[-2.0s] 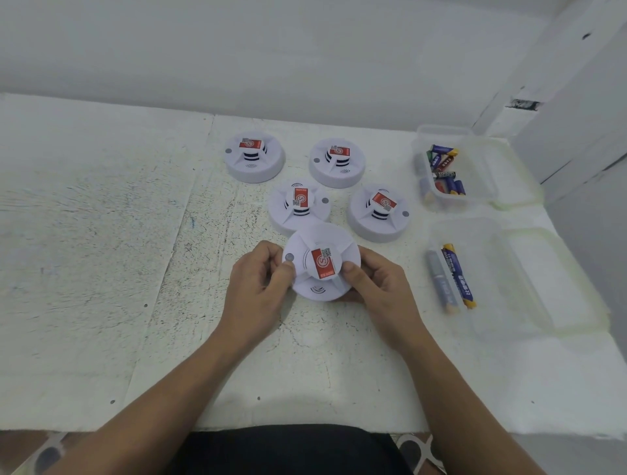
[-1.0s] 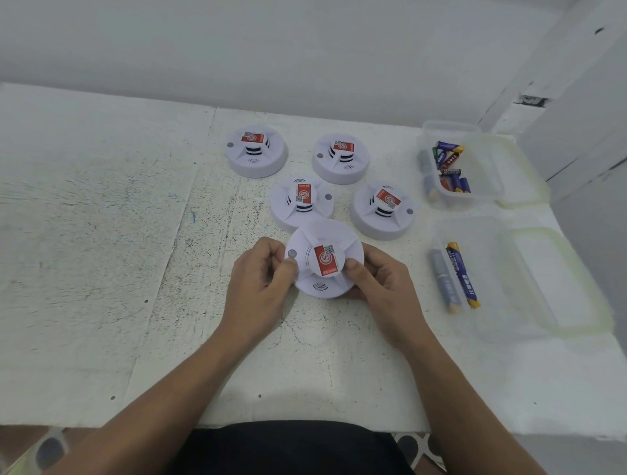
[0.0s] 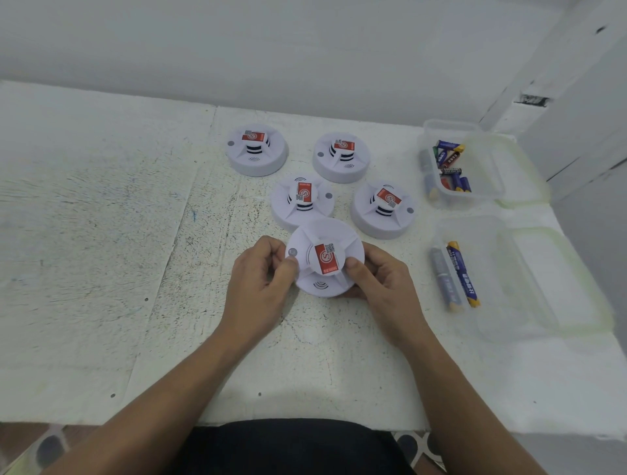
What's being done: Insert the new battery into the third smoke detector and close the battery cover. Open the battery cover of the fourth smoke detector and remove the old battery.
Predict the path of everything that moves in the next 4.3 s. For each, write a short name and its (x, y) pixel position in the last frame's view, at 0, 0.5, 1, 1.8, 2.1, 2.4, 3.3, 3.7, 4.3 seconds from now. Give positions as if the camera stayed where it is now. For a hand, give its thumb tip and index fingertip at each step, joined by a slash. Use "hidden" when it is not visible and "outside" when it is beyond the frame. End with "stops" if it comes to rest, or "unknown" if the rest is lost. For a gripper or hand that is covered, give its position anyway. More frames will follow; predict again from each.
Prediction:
white round smoke detector: (325, 258) (325, 258) (325, 257) (326, 257) (312, 254) (230, 222) (199, 205) stops
left hand: (294, 253)/(290, 264) (294, 253)/(290, 265) (295, 254)/(291, 266) (296, 255)/(290, 265) (289, 250)/(280, 258) (196, 206)/(197, 208) (167, 178)/(176, 194) (203, 146)/(203, 151) (221, 125)/(224, 123)
right hand: (349, 259)/(335, 243) (349, 258)/(334, 242) (349, 258)/(335, 242) (350, 259)/(334, 244) (334, 257)/(324, 246) (246, 227)/(251, 205) (202, 201)/(222, 218) (247, 152)/(252, 166) (266, 127)/(267, 132)

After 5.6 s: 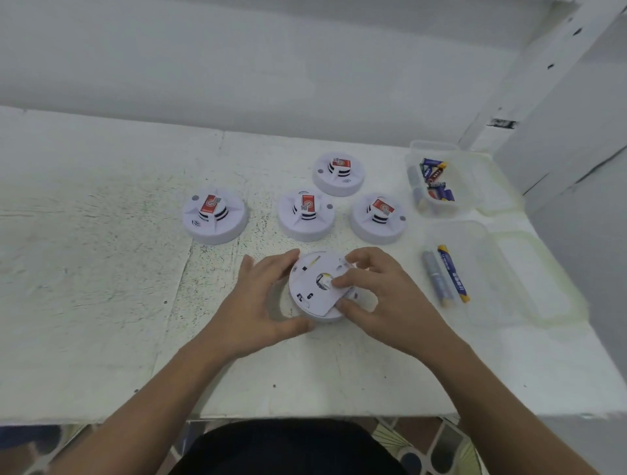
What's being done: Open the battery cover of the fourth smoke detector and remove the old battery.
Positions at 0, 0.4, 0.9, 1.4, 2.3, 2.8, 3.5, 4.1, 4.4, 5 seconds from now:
white plastic battery cover: (323, 282) (320, 280) (321, 276) (322, 281) (376, 274) (381, 279) stops
black battery: hidden hidden hidden hidden (318, 286) (318, 286) (315, 285) (335, 253) (437, 215) hidden
left hand: (321, 328)/(305, 252) (336, 333)/(325, 252) (333, 329)/(330, 253) (333, 330)/(327, 258) (337, 330)/(329, 253) (337, 331)/(325, 247) (339, 328)/(325, 253) (341, 329)/(328, 248) unknown
right hand: (339, 302)/(334, 287) (331, 298)/(324, 286) (334, 294)/(312, 270) (334, 298)/(317, 277) (369, 286)/(375, 259) (366, 242)/(356, 239) (311, 253)/(313, 263) (333, 248)/(335, 236) (435, 209)/(437, 199) (462, 248)/(460, 243)

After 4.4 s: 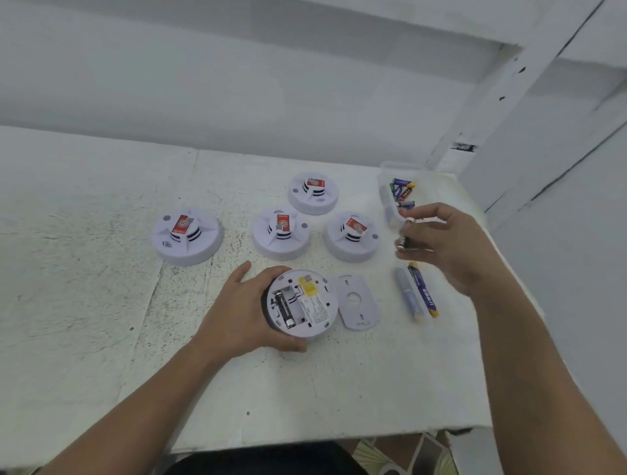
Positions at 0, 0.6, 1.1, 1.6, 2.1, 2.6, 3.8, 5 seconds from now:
black battery: (406, 235) hidden hidden (425, 275) stops
black battery: (284, 309) (284, 309) (284, 309) (284, 309) (284, 309) (283, 310) (418, 255) (437, 300)
right hand: (404, 229)/(405, 220) (431, 264)/(429, 260) (430, 248)/(427, 260) (432, 220)/(427, 227) (294, 317)/(297, 324) (304, 319)/(307, 321) (424, 258)/(417, 240) (447, 279)/(440, 269)

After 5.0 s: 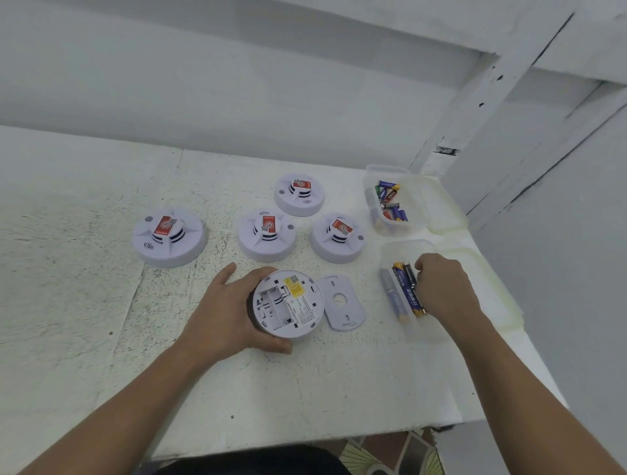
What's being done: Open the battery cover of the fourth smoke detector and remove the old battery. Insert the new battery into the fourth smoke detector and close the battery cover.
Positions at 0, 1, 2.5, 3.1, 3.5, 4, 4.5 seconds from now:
dark battery with silver ends: hidden hidden (392, 183) (288, 283) (282, 299) (274, 311) (275, 313)
right hand: (430, 279)/(423, 270) (436, 212)/(423, 213) (404, 168)/(402, 165) (294, 276)/(291, 273) (284, 303)/(281, 294) (281, 317)/(273, 316) (279, 318)/(271, 314)

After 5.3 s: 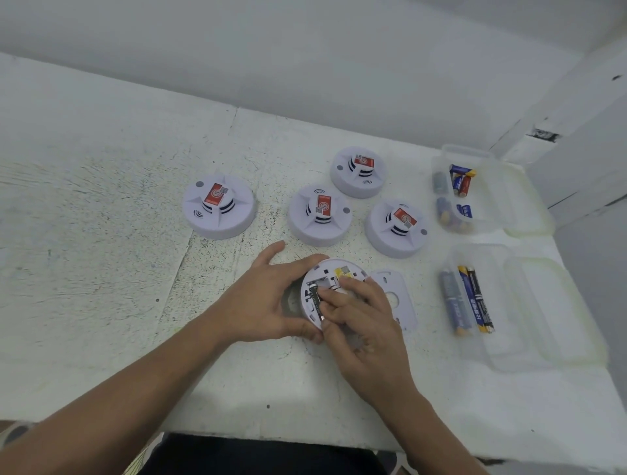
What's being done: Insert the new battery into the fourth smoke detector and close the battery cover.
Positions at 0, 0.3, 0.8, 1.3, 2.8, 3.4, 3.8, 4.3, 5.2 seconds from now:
blue and yellow battery: hidden hidden hidden hidden (378, 264) (347, 275) (337, 290) (332, 298) (332, 300)
right hand: (324, 317)/(316, 310) (326, 298)/(321, 308) (459, 155)/(447, 160) (469, 202)/(478, 196) (367, 244)/(366, 236) (337, 275)/(340, 253) (328, 293)/(327, 272) (326, 301)/(323, 277) (326, 287)/(327, 248)

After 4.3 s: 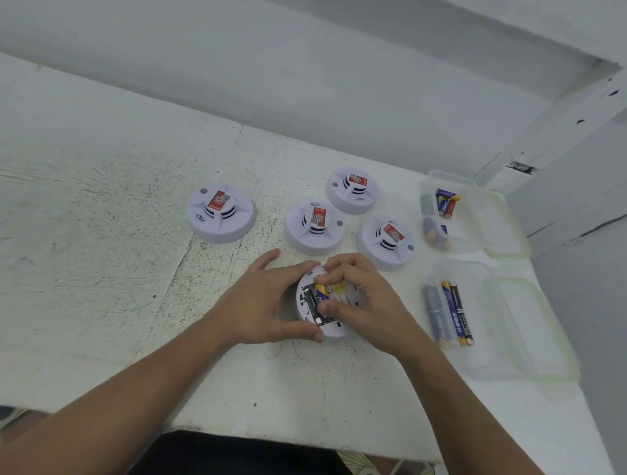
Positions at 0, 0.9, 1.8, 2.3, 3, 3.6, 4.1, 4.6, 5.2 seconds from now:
white plastic battery cover: (389, 315) (389, 315) (389, 315) (389, 315) (393, 316) (364, 275) (332, 303) (331, 303) (325, 298)
left hand: (330, 334)/(329, 262) (330, 332)/(329, 262) (329, 333)/(330, 263) (327, 340)/(329, 262) (333, 344)/(334, 269) (330, 345)/(333, 266) (324, 348)/(328, 260) (319, 346)/(325, 259) (319, 344)/(322, 259)
right hand: (316, 304)/(315, 282) (317, 292)/(320, 255) (317, 286)/(323, 262) (387, 284)/(383, 269) (377, 318)/(381, 311) (362, 294)/(358, 285) (376, 303)/(332, 296) (374, 301)/(304, 292) (331, 318)/(302, 292)

